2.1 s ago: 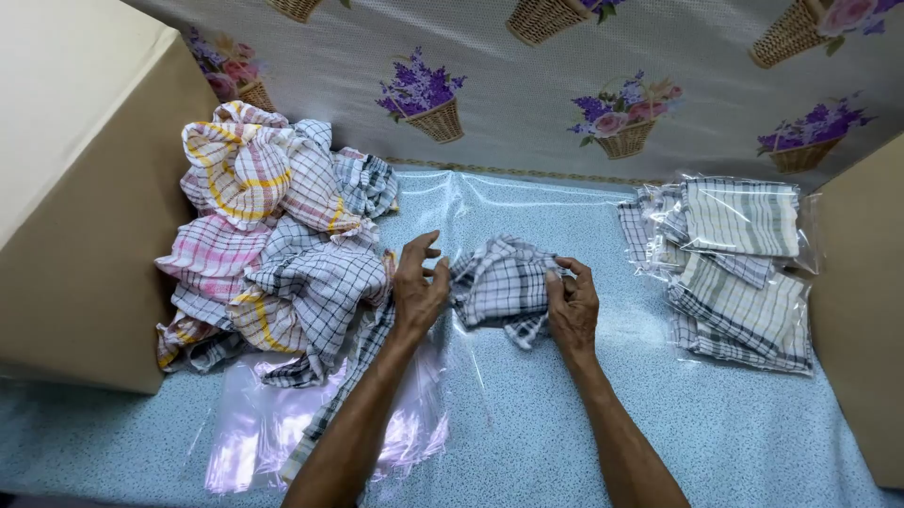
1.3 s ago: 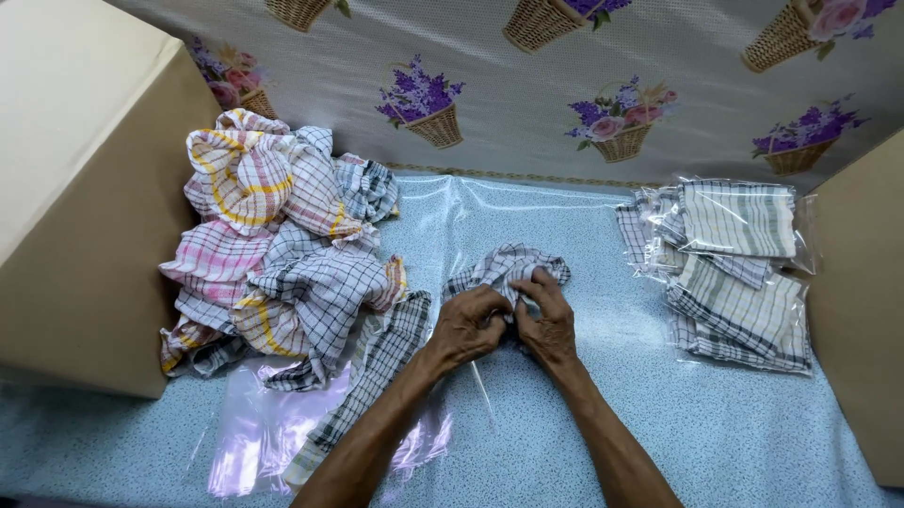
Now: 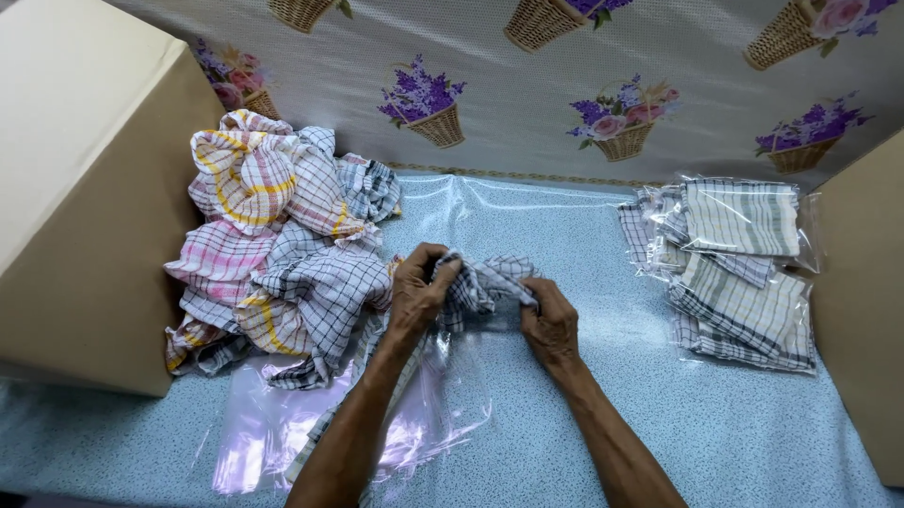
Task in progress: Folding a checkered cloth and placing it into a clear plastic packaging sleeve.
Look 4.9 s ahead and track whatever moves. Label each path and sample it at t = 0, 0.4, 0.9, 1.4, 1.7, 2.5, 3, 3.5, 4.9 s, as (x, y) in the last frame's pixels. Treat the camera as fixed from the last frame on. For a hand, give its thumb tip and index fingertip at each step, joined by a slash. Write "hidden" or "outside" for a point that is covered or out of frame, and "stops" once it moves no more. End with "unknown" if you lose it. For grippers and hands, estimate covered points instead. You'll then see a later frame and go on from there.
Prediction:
blue-grey checkered cloth: (484, 286) (497, 285) (503, 298) (485, 303) (462, 294) (482, 307) (486, 311) (476, 301) (493, 316)
left hand: (456, 264)/(456, 259) (491, 306)/(505, 289) (486, 304)/(509, 285) (471, 288)/(487, 278) (436, 252)/(448, 248) (466, 289)/(480, 276) (480, 293)/(493, 286) (448, 261)/(451, 260) (492, 303)/(503, 291)
right hand: (528, 293)/(523, 289) (519, 305)/(505, 293) (514, 304)/(511, 288) (535, 299)/(531, 294) (520, 298)/(516, 295) (499, 317)/(499, 286) (511, 307)/(500, 295) (542, 291)/(540, 291) (512, 304)/(501, 298)

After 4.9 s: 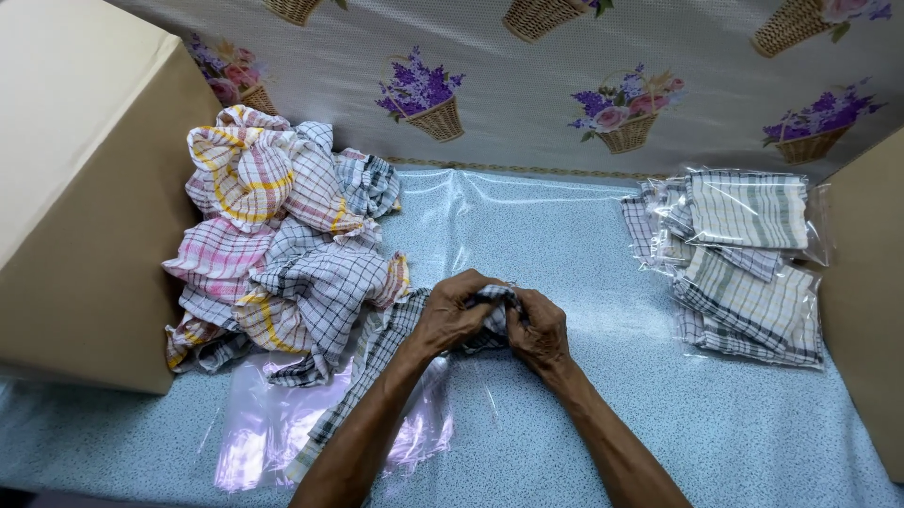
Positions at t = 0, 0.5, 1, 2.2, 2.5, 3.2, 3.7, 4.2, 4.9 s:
left hand: (492, 300)/(503, 287) (466, 271)/(471, 253) (482, 311)/(493, 287) (497, 302)/(504, 290) (496, 304)/(504, 294) (498, 293)/(505, 291) (497, 302)/(505, 291) stops
right hand: (512, 301)/(502, 294) (530, 295)/(529, 292) (514, 298)/(506, 292) (515, 299)/(508, 289) (513, 302)/(509, 278) (509, 303)/(503, 283) stops

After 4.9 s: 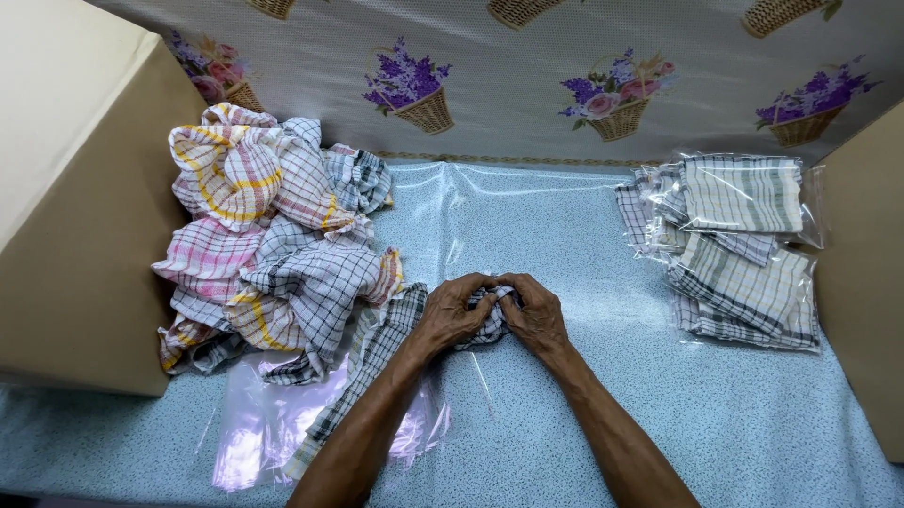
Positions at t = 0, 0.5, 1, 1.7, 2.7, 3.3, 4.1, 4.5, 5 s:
blue-grey checkered cloth: (489, 313) (486, 313) (482, 310) (485, 308) (508, 281) (512, 304) (500, 333) (513, 248) (510, 268)
left hand: (490, 295)/(499, 285) (488, 290)/(496, 284) (473, 272)/(485, 270) (448, 281)/(458, 256) (439, 250)/(445, 242) (428, 250)/(438, 242) (440, 229)/(449, 223) (456, 144)/(463, 137) (473, 278)/(459, 241)
right hand: (506, 292)/(495, 282) (506, 291)/(495, 282) (511, 286)/(503, 283) (526, 277)/(520, 292) (588, 251)/(585, 240) (587, 290)/(583, 271) (559, 266)/(563, 271) (604, 174)/(609, 174) (536, 284)/(545, 253)

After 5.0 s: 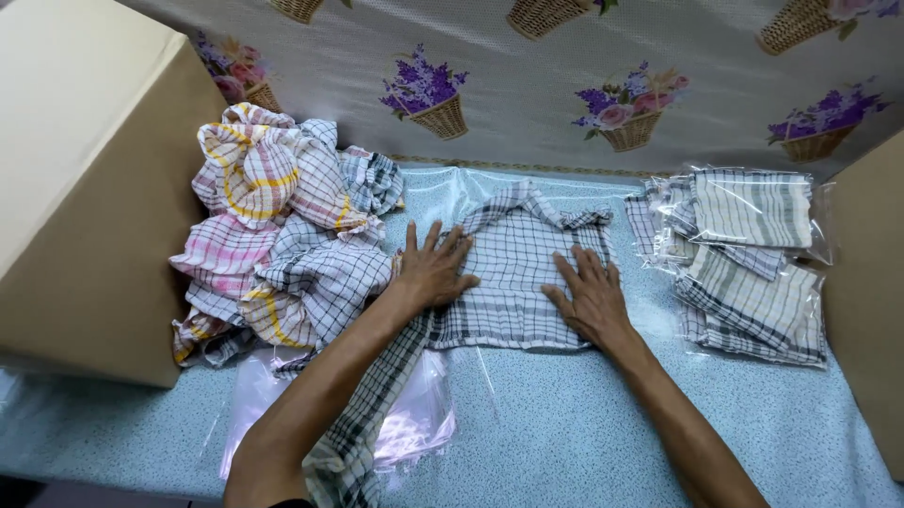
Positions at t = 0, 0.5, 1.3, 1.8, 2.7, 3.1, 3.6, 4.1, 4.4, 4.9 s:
blue-grey checkered cloth: (518, 271) (527, 279) (527, 281) (530, 279) (528, 295) (526, 305) (534, 309) (539, 308) (532, 300) (527, 297)
left hand: (482, 279)/(469, 242) (500, 319)/(491, 273) (511, 276)/(517, 264) (521, 251)/(525, 230) (503, 293)/(513, 272) (469, 297)/(475, 290) (485, 282)/(489, 281) (461, 308)/(463, 306) (449, 287)/(456, 281) (582, 352)/(582, 322)
right hand: (543, 287)/(554, 257) (558, 330)/(566, 298) (564, 261)/(580, 228) (571, 233)/(564, 223) (591, 306)/(593, 305) (610, 321)/(607, 313) (611, 322)/(611, 319) (619, 337)/(622, 328) (612, 340)/(613, 333) (607, 342)/(623, 332)

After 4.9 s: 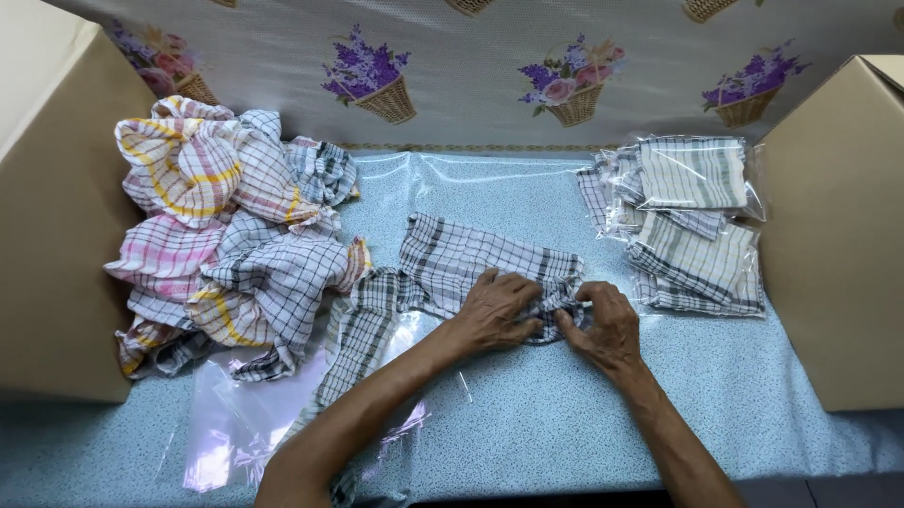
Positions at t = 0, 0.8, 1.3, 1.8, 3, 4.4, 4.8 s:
blue-grey checkered cloth: (487, 277) (472, 264) stops
left hand: (542, 325)/(541, 297) (522, 315)/(521, 278) (525, 311)/(526, 311) (505, 311)/(529, 275) (524, 307)/(534, 274) (522, 319)/(534, 313) (513, 307)/(526, 302)
right hand: (567, 314)/(580, 303) (541, 329)/(538, 321) (544, 325)/(538, 319) (544, 324)/(539, 317) (541, 316)/(536, 310) (558, 262)/(560, 259) (564, 262)/(561, 252)

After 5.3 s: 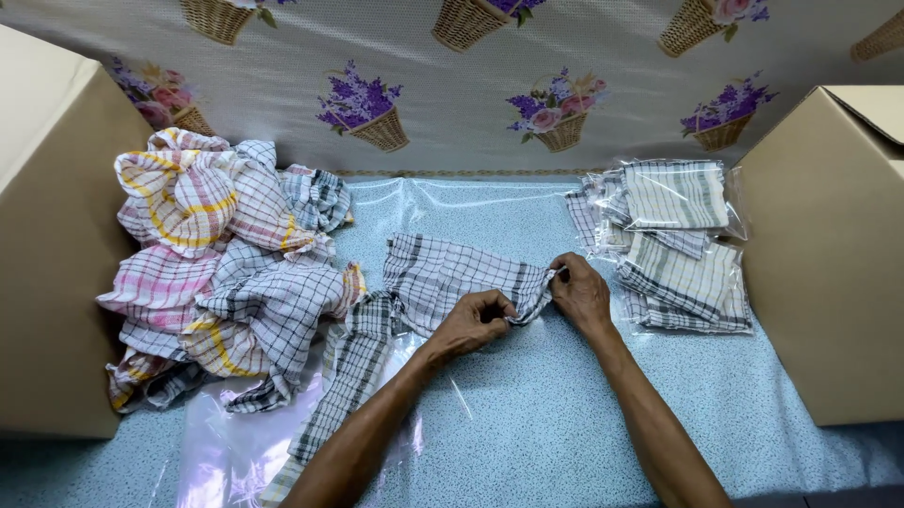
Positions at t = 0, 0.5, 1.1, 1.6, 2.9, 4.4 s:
blue-grey checkered cloth: (463, 284) (468, 286) (471, 288) (484, 292) (498, 294) (508, 292)
left hand: (502, 327)/(510, 319) (523, 343)/(531, 339) (523, 342)/(531, 343) (530, 350)/(541, 349) (414, 277)/(420, 269) (437, 286)/(440, 286)
right hand: (558, 278)/(552, 270) (557, 253)/(552, 248) (571, 317)/(559, 301) (591, 255)/(604, 232) (455, 324)/(455, 306) (456, 311)/(451, 279)

